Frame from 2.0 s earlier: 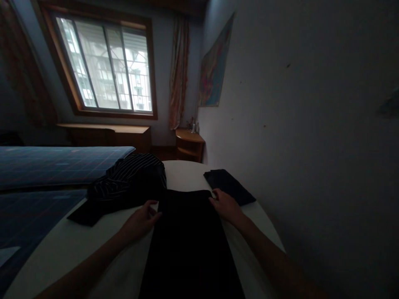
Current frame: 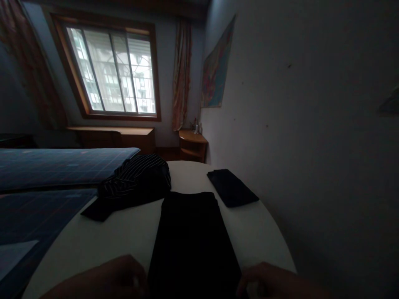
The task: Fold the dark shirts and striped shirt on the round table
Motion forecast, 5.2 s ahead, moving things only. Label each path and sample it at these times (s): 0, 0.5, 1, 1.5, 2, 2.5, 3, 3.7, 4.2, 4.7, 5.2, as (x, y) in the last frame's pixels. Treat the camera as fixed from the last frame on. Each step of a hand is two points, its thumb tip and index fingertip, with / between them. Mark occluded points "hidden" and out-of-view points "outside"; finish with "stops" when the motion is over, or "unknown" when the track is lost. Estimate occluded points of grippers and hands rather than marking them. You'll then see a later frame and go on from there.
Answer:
black garment: (193, 245) (192, 242) (192, 238) (193, 239) (193, 235) (194, 246) (194, 253) (194, 252) (192, 224) stops
right hand: outside/(240, 294) (194, 224)/(191, 205) (198, 206)/(198, 191) (203, 204)/(200, 195) (206, 190)/(203, 181) (220, 213)/(211, 202) (232, 266)/(212, 258) (219, 287)/(210, 273) (211, 245)/(204, 231) (193, 246)/(188, 230) (192, 235)/(184, 229)

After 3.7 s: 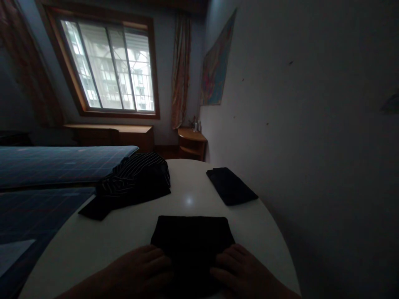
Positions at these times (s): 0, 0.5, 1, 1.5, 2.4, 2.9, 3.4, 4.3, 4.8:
black garment: (193, 251) (191, 222) (189, 220) (189, 219) (193, 223) (191, 230) (197, 234) stops
left hand: (163, 284)/(169, 280) (155, 237)/(172, 227) (153, 229)/(164, 217) (159, 244)/(166, 207) (158, 245)/(170, 236) (170, 224)/(176, 211) (170, 239)/(179, 219) (164, 222)/(173, 213) (170, 224)/(169, 208)
right hand: (218, 285)/(209, 272) (210, 244)/(204, 230) (192, 245)/(187, 229) (192, 234)/(183, 228) (190, 246)/(186, 235) (202, 226)/(201, 208) (214, 213)/(214, 213) (210, 216)/(211, 216) (209, 217)/(210, 219)

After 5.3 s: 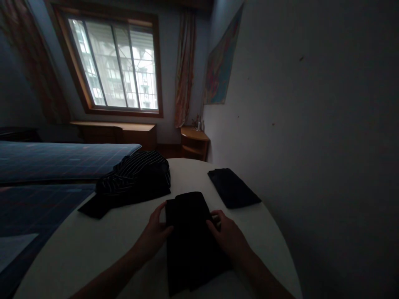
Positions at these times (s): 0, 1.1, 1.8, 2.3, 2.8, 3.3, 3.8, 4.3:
black garment: (193, 237) (226, 189) (236, 183) (236, 180) (233, 181) (228, 182) stops
black shirt with white stripes: (132, 170) (132, 170) (132, 170) (132, 170) (132, 170) (132, 170) (137, 169) (140, 167)
left hand: (171, 224)/(168, 201) (205, 195)/(204, 175) unknown
right hand: (209, 221)/(209, 215) (234, 187)/(227, 178) (247, 180)/(239, 174) (223, 183)/(227, 174) (220, 190)/(221, 178) (219, 187)/(218, 178) (200, 198)/(198, 192) (200, 198)/(198, 192)

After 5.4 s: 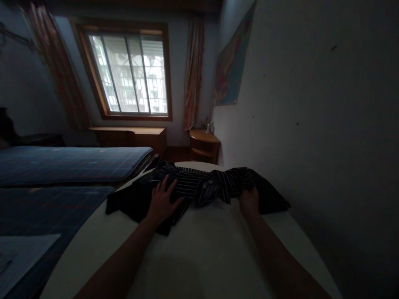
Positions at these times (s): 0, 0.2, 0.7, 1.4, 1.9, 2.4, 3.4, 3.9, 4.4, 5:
black shirt with white stripes: (212, 184) (209, 186) (203, 191) (199, 188) (202, 185) (224, 182) (204, 201) stops
crumpled dark navy garment: (147, 199) (152, 195) (152, 191) (146, 188) (150, 191) (144, 194) (142, 192) (138, 194) (136, 194) (138, 191)
left hand: (180, 197)/(175, 179) (175, 199)/(170, 181) (162, 191)/(161, 186) (123, 177)/(120, 169) (168, 196)/(164, 180) (145, 188)/(145, 179) (146, 198)/(145, 192) (140, 185)/(145, 177) (147, 202)/(148, 184) (160, 185)/(150, 175)

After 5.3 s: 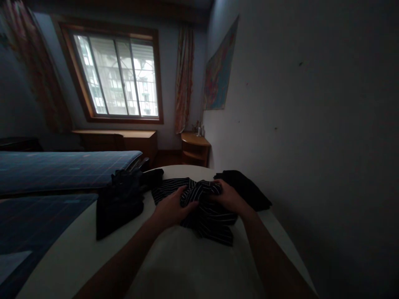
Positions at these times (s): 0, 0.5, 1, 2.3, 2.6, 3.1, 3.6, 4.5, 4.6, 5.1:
black shirt with white stripes: (199, 205) (190, 211) (179, 231) (181, 229) (179, 225) (180, 224) (194, 203) (194, 196) stops
left hand: (192, 201)/(184, 188) (182, 191)/(183, 190) (185, 209)/(183, 187) (164, 195)/(168, 191) (153, 182)/(147, 171) (162, 211)/(169, 204) (154, 181)/(154, 178) (164, 194)/(164, 191) (166, 199)/(167, 196) (167, 210)/(174, 201)
right hand: (208, 197)/(210, 185) (224, 171)/(229, 163) (202, 200)/(200, 182) (218, 187)/(213, 183) (226, 184)/(222, 176) (199, 205)/(198, 205) (234, 177)/(241, 170) (234, 180)/(234, 171) (226, 184)/(226, 176) (203, 222)/(196, 195)

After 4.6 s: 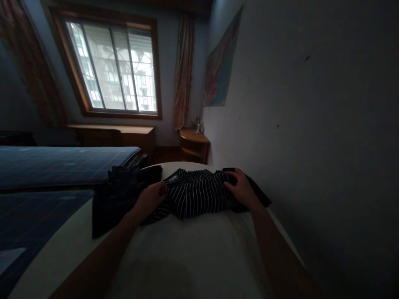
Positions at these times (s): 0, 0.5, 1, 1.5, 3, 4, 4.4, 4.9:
black shirt with white stripes: (193, 194) (191, 191) (189, 192) (192, 191) (193, 204) (195, 230) (201, 230) (195, 231)
left hand: (164, 196)/(166, 194) (166, 208)/(173, 199) (168, 187)/(169, 188) (183, 214)/(185, 192) (176, 213)/(180, 213) (181, 248)/(187, 244) (191, 235)/(194, 235) (164, 204)/(170, 204)
right hand: (227, 181)/(226, 174) (202, 220)/(195, 192) (208, 190)/(203, 184) (206, 182)/(203, 182) (209, 199)/(208, 203) (214, 219)/(212, 218) (219, 196)/(217, 185) (233, 209)/(226, 208)

